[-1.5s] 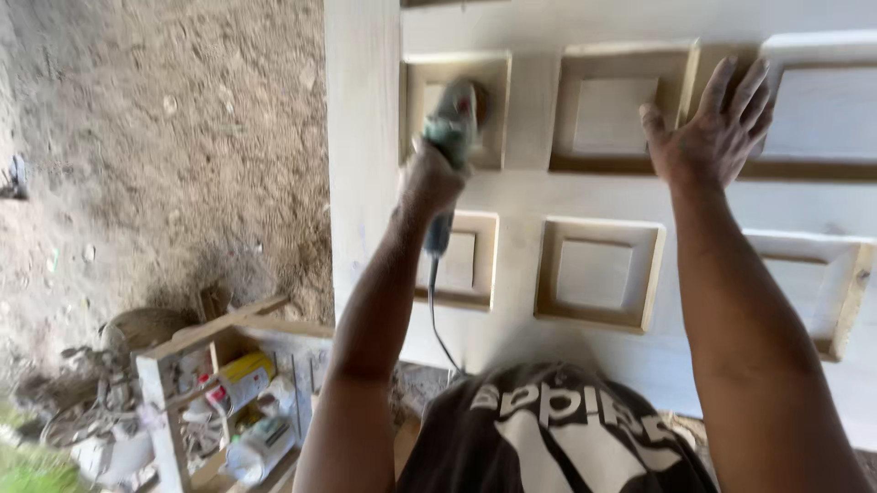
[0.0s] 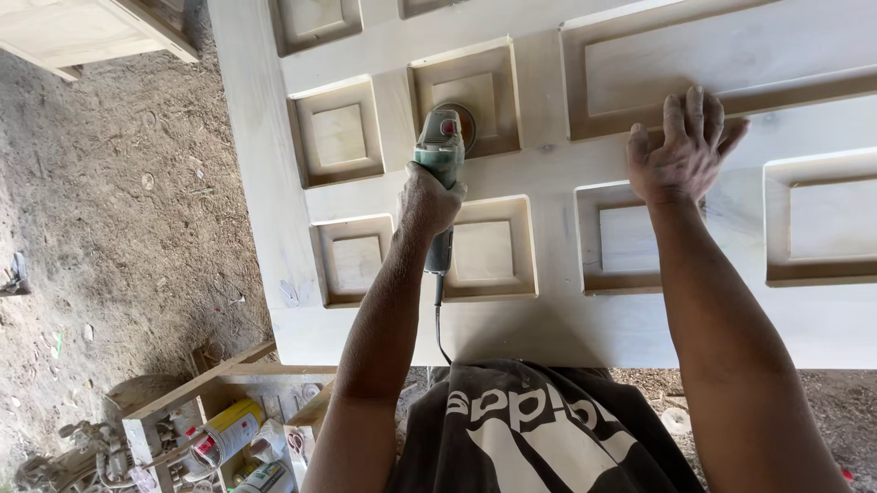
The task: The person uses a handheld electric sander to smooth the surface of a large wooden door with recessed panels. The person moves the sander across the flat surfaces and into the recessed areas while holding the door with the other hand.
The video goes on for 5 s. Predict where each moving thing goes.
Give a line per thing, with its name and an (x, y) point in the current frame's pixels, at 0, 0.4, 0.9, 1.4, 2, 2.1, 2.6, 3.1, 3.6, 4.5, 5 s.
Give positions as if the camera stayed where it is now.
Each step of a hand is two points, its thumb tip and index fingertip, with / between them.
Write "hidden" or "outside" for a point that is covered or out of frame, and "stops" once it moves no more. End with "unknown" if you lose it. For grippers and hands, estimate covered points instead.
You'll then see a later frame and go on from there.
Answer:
green handheld electric sander: (438, 166) (465, 138) (450, 154) (465, 152) (447, 138) (445, 135) (456, 111) (404, 263) (442, 161) (471, 141) (458, 143)
left hand: (460, 183)/(422, 168) (482, 165)/(442, 148) (472, 176)/(434, 157) (483, 178)/(446, 159) (476, 158)/(434, 141) (472, 163)/(433, 148) (475, 148)/(434, 129) (433, 274)/(399, 252) (465, 185)/(431, 172) (482, 159)/(457, 164) (479, 163)/(454, 169)
right hand: (639, 131)/(670, 104) (637, 133)/(667, 104) (635, 133)/(665, 107) (640, 134)/(668, 108) (641, 134)/(668, 107) (640, 137)/(666, 109) (641, 127)/(665, 104) (644, 138)/(664, 116) (645, 137)/(655, 123) (637, 128)/(650, 115) (639, 126)/(654, 112)

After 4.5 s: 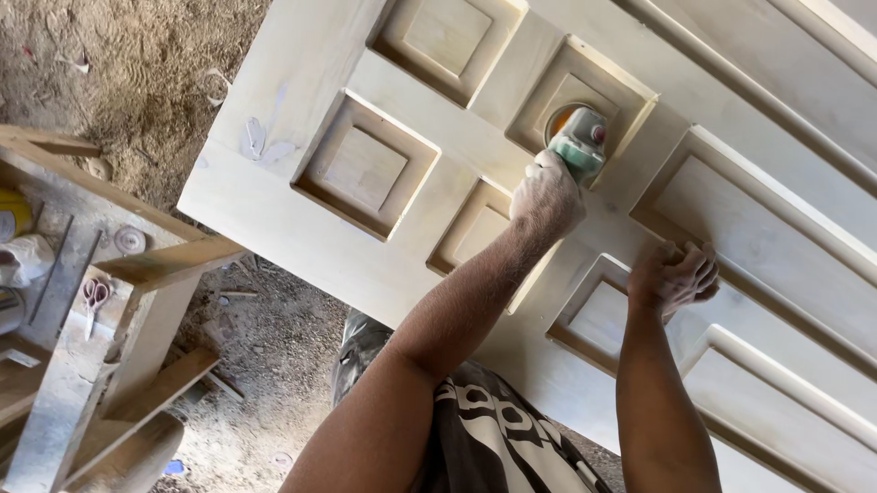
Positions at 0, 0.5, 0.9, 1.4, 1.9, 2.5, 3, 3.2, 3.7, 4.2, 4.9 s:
green handheld electric sander: (574, 157) (562, 149) (583, 164) (481, 281) (483, 291) (470, 285) (486, 279) (491, 260) (488, 268) (549, 330) (591, 364)
left hand: (571, 180)/(540, 164) (565, 182)/(535, 165) (576, 194)/(551, 169) (490, 310)/(457, 279) (492, 317)/(458, 296) (485, 317)/(449, 297) (492, 309)/(463, 286) (499, 292)/(469, 268) (489, 301)/(465, 275) (550, 361)/(535, 325) (590, 391)/(575, 349)
right hand: (669, 246)/(682, 244) (670, 245)/(683, 243) (673, 242)/(688, 241) (672, 247)/(683, 246) (669, 240)/(689, 245) (669, 239)/(686, 243) (671, 241)/(693, 245) (671, 239)/(689, 243) (666, 239)/(691, 240) (597, 379)/(604, 353) (668, 395)/(700, 390)

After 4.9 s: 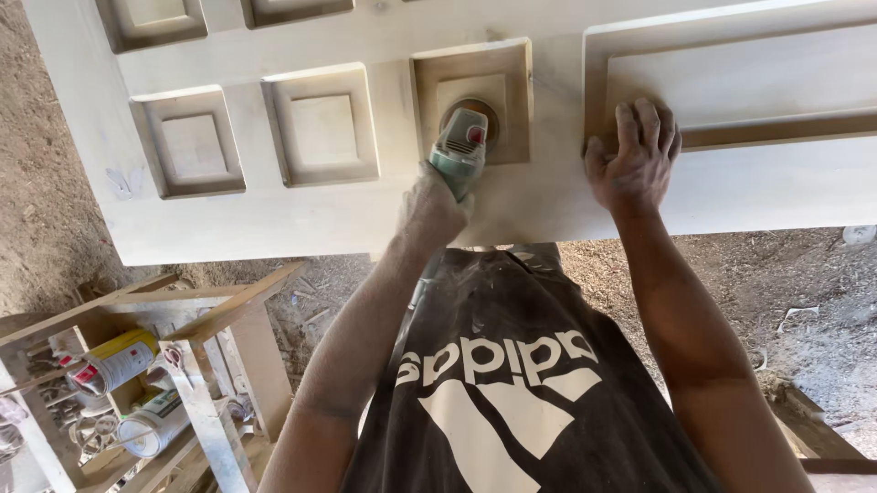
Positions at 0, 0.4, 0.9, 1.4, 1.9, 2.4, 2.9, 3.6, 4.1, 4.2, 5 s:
green handheld electric sander: (455, 167) (475, 152) (451, 134) (443, 163) (437, 151) (448, 147) (230, 269) (152, 186) (160, 195) (163, 200) (143, 168)
left hand: (470, 193)/(433, 164) (486, 188)/(449, 158) (473, 165)/(433, 143) (460, 196)/(426, 172) (464, 182)/(423, 159) (463, 186)/(424, 160) (255, 279)/(227, 272) (171, 210)/(149, 199) (172, 222)/(149, 209) (172, 224)/(152, 211) (165, 197)/(140, 182)
right hand: (595, 143)/(622, 112) (595, 143)/(622, 112) (598, 145)/(621, 115) (594, 145)/(620, 118) (594, 146)/(622, 118) (605, 143)/(619, 121) (418, 154)/(442, 100) (290, 173)/(312, 122) stops

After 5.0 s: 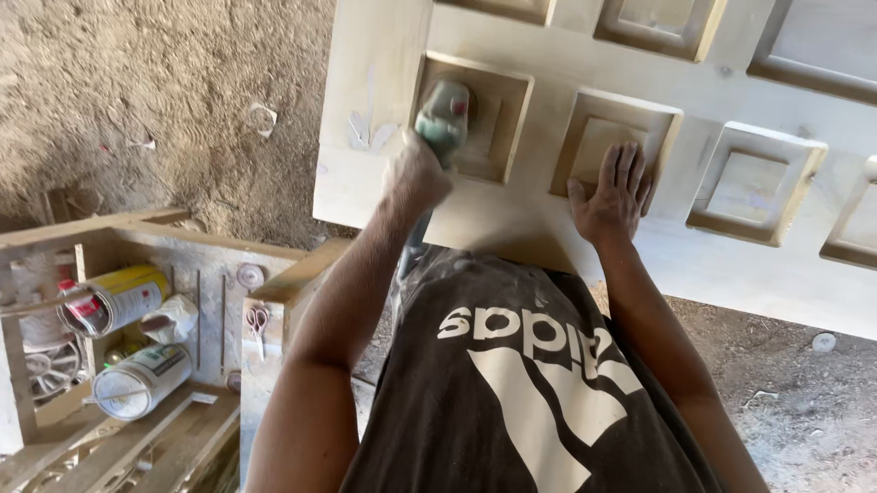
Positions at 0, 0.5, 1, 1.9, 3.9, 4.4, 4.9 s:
green handheld electric sander: (437, 136) (437, 141) (465, 144) (349, 269) (360, 249) (573, 252) (844, 320)
left hand: (450, 174)/(419, 147) (451, 180)/(419, 152) (458, 187)/(437, 157) (344, 253)/(357, 227) (379, 255)/(359, 244) (578, 274)/(565, 269) (840, 342)/(839, 311)
right hand: (571, 186)/(620, 148) (570, 189)/(618, 149) (571, 190)/(618, 149) (679, 262)/(727, 240) unknown

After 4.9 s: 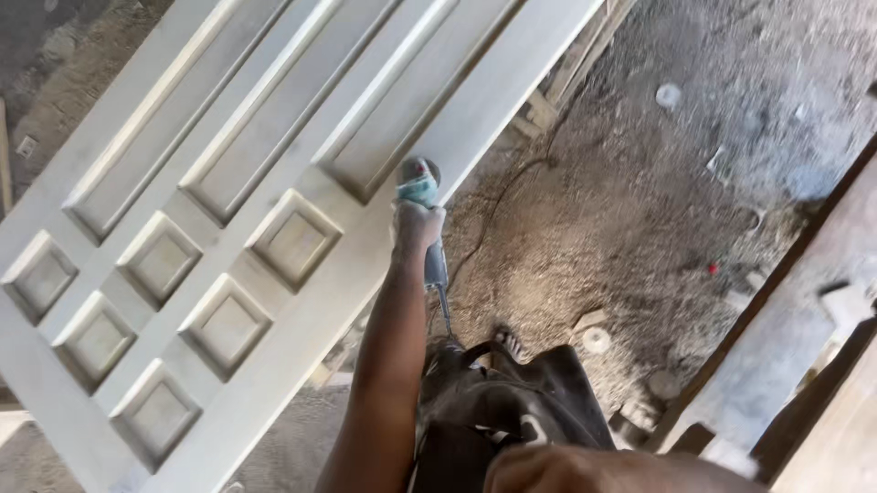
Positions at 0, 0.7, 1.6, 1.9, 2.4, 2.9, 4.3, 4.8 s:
green handheld electric sander: (418, 200) (447, 202) outside outside outside outside outside (504, 103)
left hand: (437, 206)/(413, 200) (463, 203)/(454, 207) outside/(592, 4) outside outside outside outside (527, 86)/(508, 115)
right hand: outside (545, 111)/(543, 101) outside outside outside/(851, 3) outside outside outside

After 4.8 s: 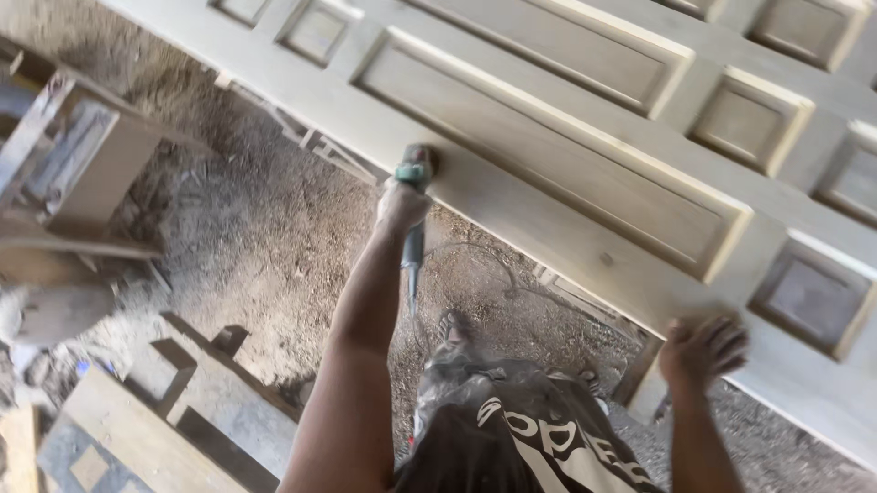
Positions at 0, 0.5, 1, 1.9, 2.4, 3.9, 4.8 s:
green handheld electric sander: (412, 182) (428, 198) (244, 57) outside outside outside outside
left hand: (428, 201)/(408, 190) (420, 223)/(408, 202) (251, 72)/(246, 71) outside outside outside outside
right hand: (677, 315)/(729, 311) (504, 221)/(539, 195) (329, 120)/(350, 88) outside outside outside outside

